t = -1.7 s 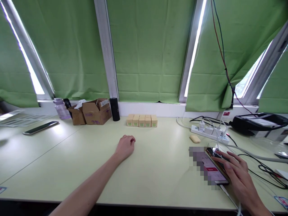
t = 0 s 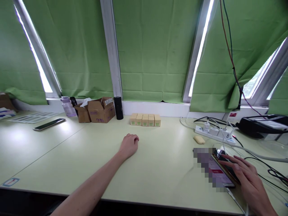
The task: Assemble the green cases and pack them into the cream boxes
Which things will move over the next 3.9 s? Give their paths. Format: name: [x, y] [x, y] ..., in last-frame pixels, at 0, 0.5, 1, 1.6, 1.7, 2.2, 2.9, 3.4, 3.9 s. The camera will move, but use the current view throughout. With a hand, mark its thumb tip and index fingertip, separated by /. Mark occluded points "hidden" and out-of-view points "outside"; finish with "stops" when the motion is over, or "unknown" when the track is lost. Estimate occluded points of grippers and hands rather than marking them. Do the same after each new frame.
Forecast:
right hand: [233, 166]/[220, 162] [232, 166]/[220, 162] [232, 166]/[220, 163] [232, 166]/[220, 163] [232, 166]/[220, 163] [232, 166]/[220, 163] [232, 166]/[220, 163] [232, 166]/[220, 164] [229, 166]/[221, 170]

